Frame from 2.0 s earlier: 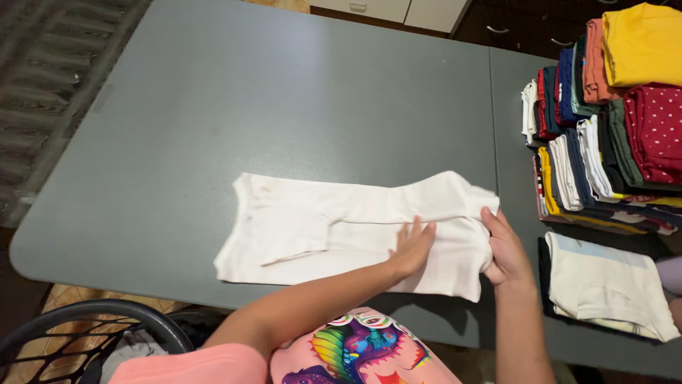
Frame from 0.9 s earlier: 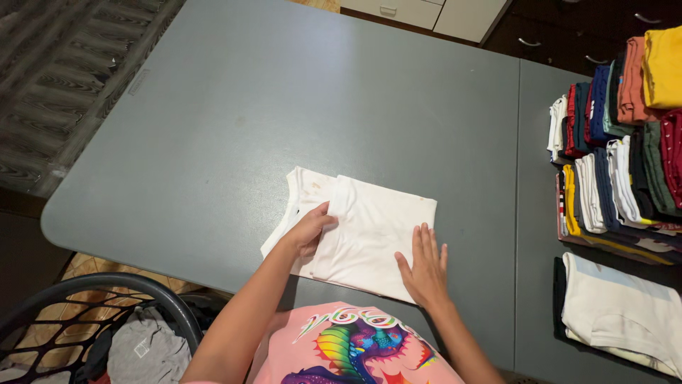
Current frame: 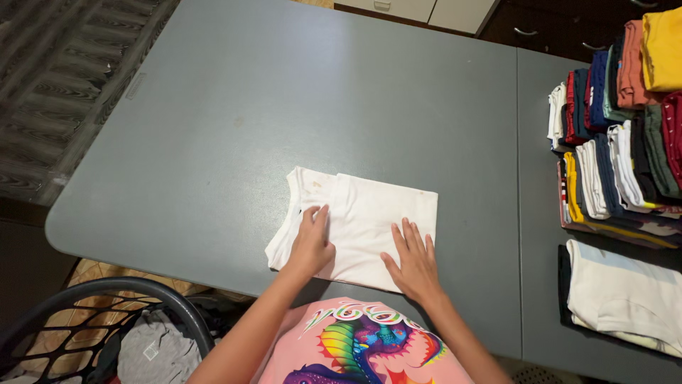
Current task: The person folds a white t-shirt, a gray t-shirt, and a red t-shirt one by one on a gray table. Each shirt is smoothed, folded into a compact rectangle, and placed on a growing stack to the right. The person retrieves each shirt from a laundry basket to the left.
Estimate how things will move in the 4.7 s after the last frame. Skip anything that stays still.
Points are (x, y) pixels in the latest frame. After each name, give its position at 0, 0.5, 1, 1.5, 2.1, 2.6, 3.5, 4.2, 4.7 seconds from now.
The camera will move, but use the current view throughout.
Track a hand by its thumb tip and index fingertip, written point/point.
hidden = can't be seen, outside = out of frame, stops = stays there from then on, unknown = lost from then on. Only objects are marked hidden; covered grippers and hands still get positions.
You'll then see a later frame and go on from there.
white t-shirt with printed logo: (357, 231) (354, 234) (357, 233) (353, 231) (374, 238) (370, 235) (369, 232) (473, 196) (436, 231)
left hand: (326, 244)/(324, 207) (384, 214)/(365, 182) (357, 253)/(358, 224) (378, 245)/(368, 217) (383, 204)/(412, 221) (330, 201)/(339, 199) (331, 225)/(336, 198) (370, 241)/(379, 215) (386, 209)/(378, 195)
right hand: (383, 256)/(395, 226) (403, 217)/(419, 195) (394, 256)/(412, 229) (424, 239)/(425, 232) (401, 225)/(408, 198) (348, 227)/(358, 206) (397, 230)/(392, 230) (441, 226)/(444, 208) (464, 282)/(476, 286)

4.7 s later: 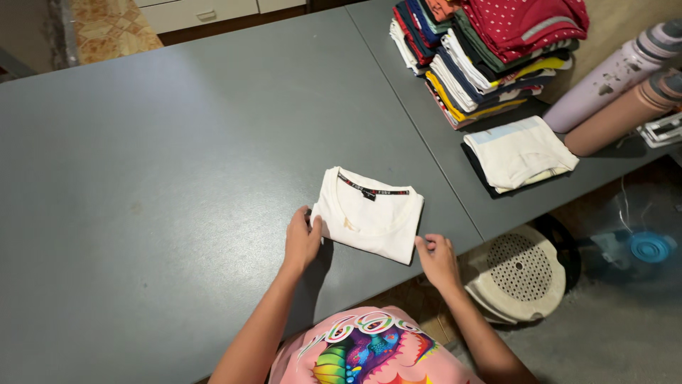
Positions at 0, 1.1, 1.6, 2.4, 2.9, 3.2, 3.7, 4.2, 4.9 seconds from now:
white t-shirt with printed logo: (368, 215) (515, 156) (502, 170) (521, 168) (523, 175) (504, 199) stops
left hand: (318, 217)/(305, 206) (478, 181)/(484, 150) (497, 194)/(488, 173) (507, 198)/(497, 173) (452, 223)/(436, 200) (390, 252)/(377, 232) (203, 361)/(182, 349) outside outside/(160, 371)
right hand: (415, 239)/(426, 236) (592, 148)/(594, 131) (556, 175)/(559, 160) (574, 165)/(580, 147) (502, 179)/(508, 153) (391, 237)/(382, 209) (238, 349)/(217, 326) (231, 342)/(208, 329) (228, 364)/(213, 341)

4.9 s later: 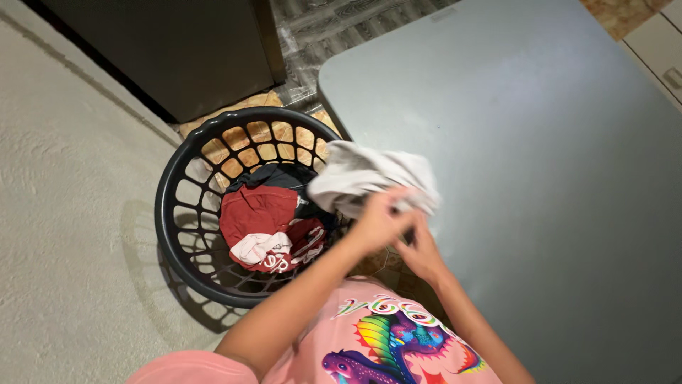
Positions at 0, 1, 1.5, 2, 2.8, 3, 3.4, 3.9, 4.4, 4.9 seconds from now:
light gray t-shirt with pink print: (371, 179) (603, 323) (561, 269) (571, 271) (585, 246) (567, 252) (593, 255) (604, 266) (607, 273) (589, 292)
left hand: (421, 214)/(425, 202) (454, 202)/(468, 213) (475, 253)/(483, 229) (501, 269)/(495, 262) (448, 152)/(460, 159) (447, 189)/(449, 198) (482, 196)/(475, 205) (499, 270)/(516, 234) (521, 223)/(520, 231) (529, 261)/(510, 266)
right hand: (394, 241)/(402, 219) outside (638, 331)/(615, 318) outside outside (542, 285)/(559, 263) (477, 268)/(485, 256) (557, 289)/(543, 290) (593, 298)/(567, 300) (576, 307)/(556, 294)

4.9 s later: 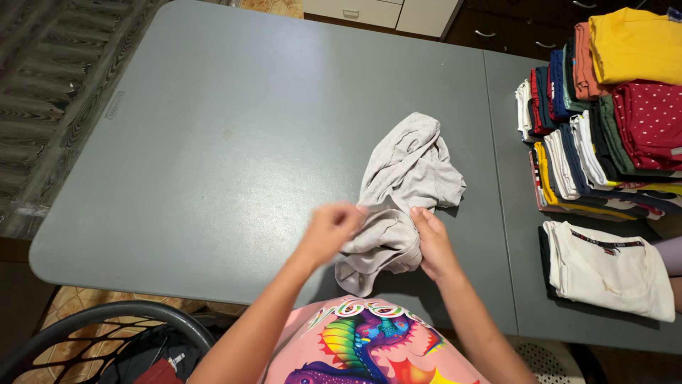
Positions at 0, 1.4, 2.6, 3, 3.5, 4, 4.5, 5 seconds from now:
light gray t-shirt with pink print: (396, 203) (405, 216) (391, 234) (379, 217) (358, 235) (363, 233) (376, 238) (357, 230)
left hand: (360, 212)/(357, 224) (297, 176)/(312, 176) (371, 205)/(376, 191) (337, 175)/(330, 152) (307, 173)/(365, 164) (347, 173)/(382, 182) (346, 190)/(367, 194) (326, 178)/(361, 171)
right hand: (416, 209)/(401, 211) (530, 222)/(521, 226) (421, 205)/(417, 181) (413, 206)/(401, 202) (407, 218)/(404, 207) (404, 221)/(404, 216) (450, 225)/(447, 226) (405, 258)/(414, 265)

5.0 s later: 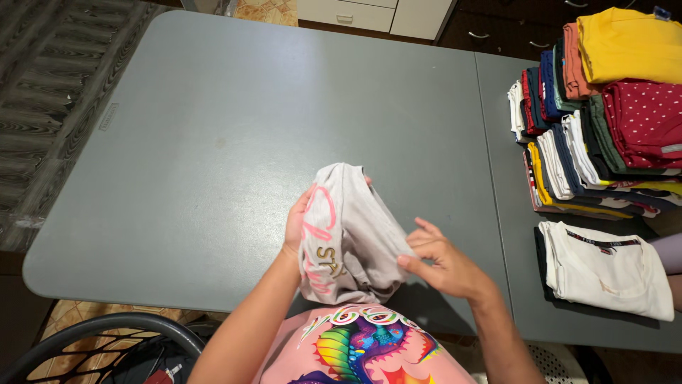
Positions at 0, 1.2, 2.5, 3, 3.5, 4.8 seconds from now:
light gray t-shirt with pink print: (352, 237) (384, 231) (376, 238) (372, 237) (370, 234) (342, 178)
left hand: (320, 184)/(354, 177) (347, 219)/(357, 223) (360, 226)/(373, 231) (373, 237)/(385, 244) (350, 200)/(365, 202) (230, 232)/(226, 230)
right hand: (400, 263)/(409, 271) (397, 249)/(391, 249) (375, 235)/(375, 231) (408, 223)/(412, 213) (409, 208)/(409, 201) (352, 152)/(359, 130)

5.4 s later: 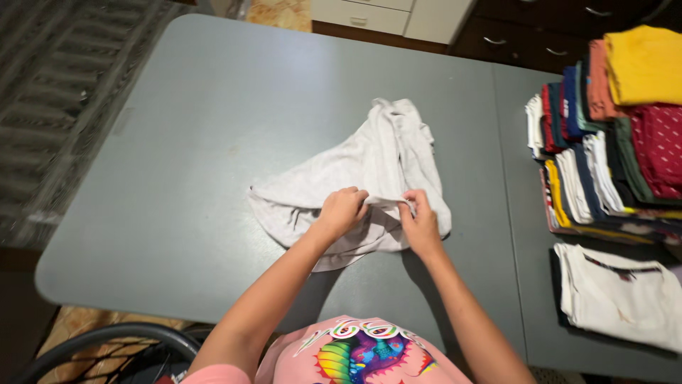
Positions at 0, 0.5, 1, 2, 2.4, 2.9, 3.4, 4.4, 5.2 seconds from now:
light gray t-shirt with pink print: (362, 187) (373, 205) (375, 215) (373, 215) (379, 215) (383, 205) (380, 216) (381, 286) (303, 129)
left hand: (367, 205)/(364, 200) (317, 160)/(338, 166) (333, 188)/(349, 182) (264, 208)/(282, 200) (282, 213)/(293, 207) (233, 205)/(231, 200) (237, 233)/(230, 226) (363, 261)/(372, 252) (218, 230)/(230, 210)
right hand: (399, 204)/(404, 198) (492, 218)/(501, 213) (409, 208)/(403, 200) (479, 232)/(460, 235) (457, 235)/(458, 232) (511, 230)/(519, 230) (506, 259)/(514, 247) (400, 259)/(389, 267) (434, 167)/(419, 159)

